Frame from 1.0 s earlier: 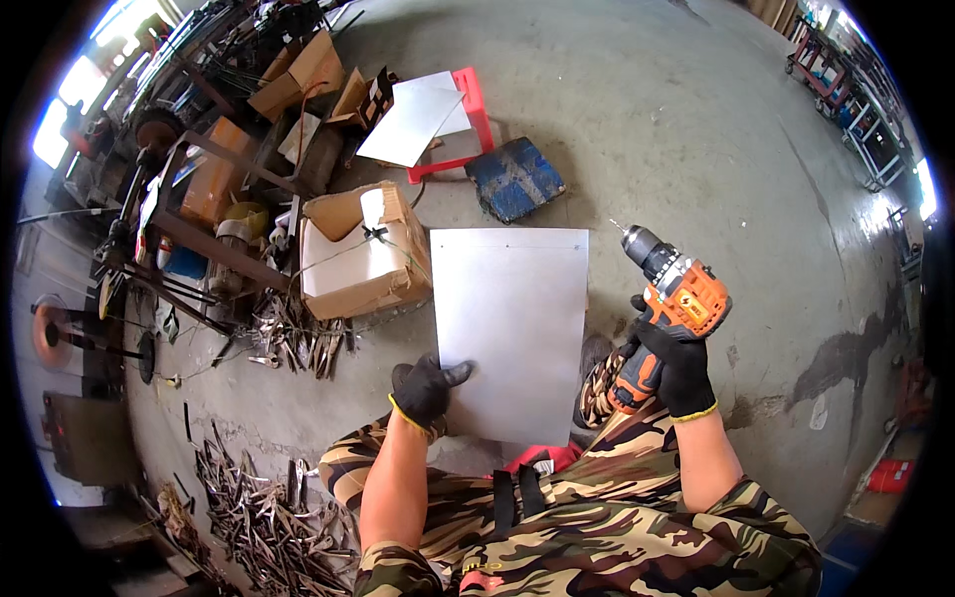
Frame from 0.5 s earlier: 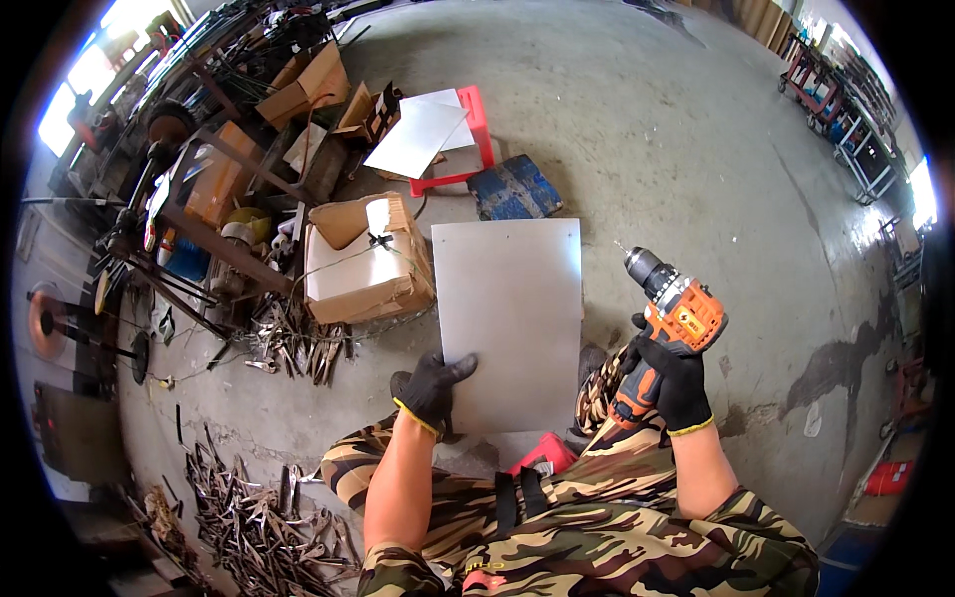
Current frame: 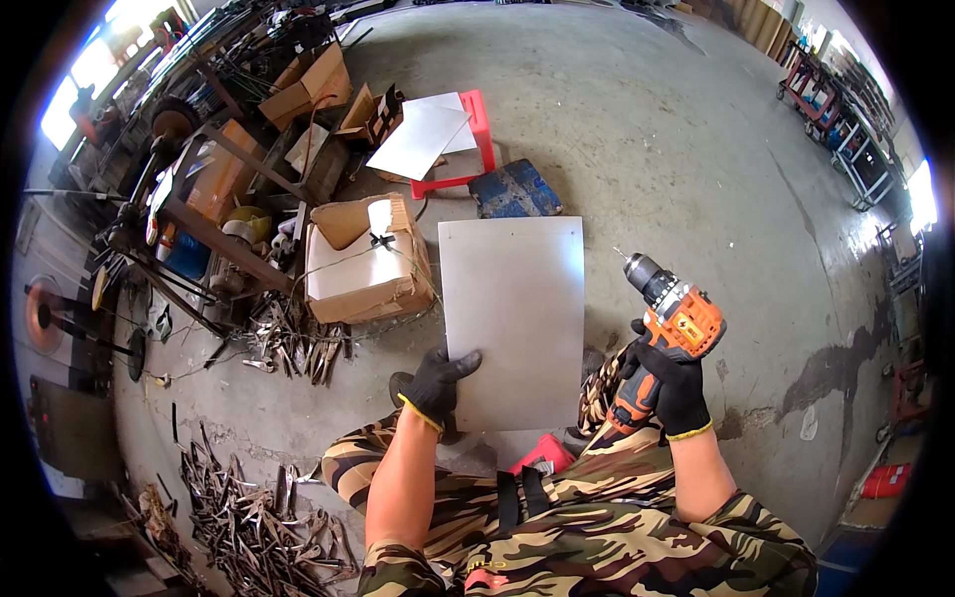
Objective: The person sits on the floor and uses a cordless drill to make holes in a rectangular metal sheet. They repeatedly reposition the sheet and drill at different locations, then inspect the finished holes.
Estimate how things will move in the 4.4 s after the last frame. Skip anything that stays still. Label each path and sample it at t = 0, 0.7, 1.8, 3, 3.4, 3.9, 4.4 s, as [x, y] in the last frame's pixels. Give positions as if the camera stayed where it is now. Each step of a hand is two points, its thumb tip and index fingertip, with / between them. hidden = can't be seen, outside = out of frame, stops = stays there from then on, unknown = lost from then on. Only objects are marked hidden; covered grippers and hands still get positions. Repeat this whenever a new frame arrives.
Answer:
rectangular metal sheet: [513, 322] [513, 322] [479, 300] [438, 291] [439, 290] [414, 281] [271, 291]
orange cordless drill: [671, 327] [669, 327] [673, 322] [666, 325] [667, 326] [691, 328] [618, 306]
left hand: [480, 354]/[483, 342] [480, 351]/[485, 345] [451, 330]/[451, 318] [421, 314]/[419, 307] [423, 314]/[417, 306] [395, 311]/[397, 305] [256, 344]/[268, 328]
right hand: [642, 350]/[642, 327] [641, 354]/[640, 328] [643, 349]/[646, 325] [638, 351]/[639, 327] [636, 353]/[638, 328] [647, 357]/[654, 321] [599, 341]/[601, 314]

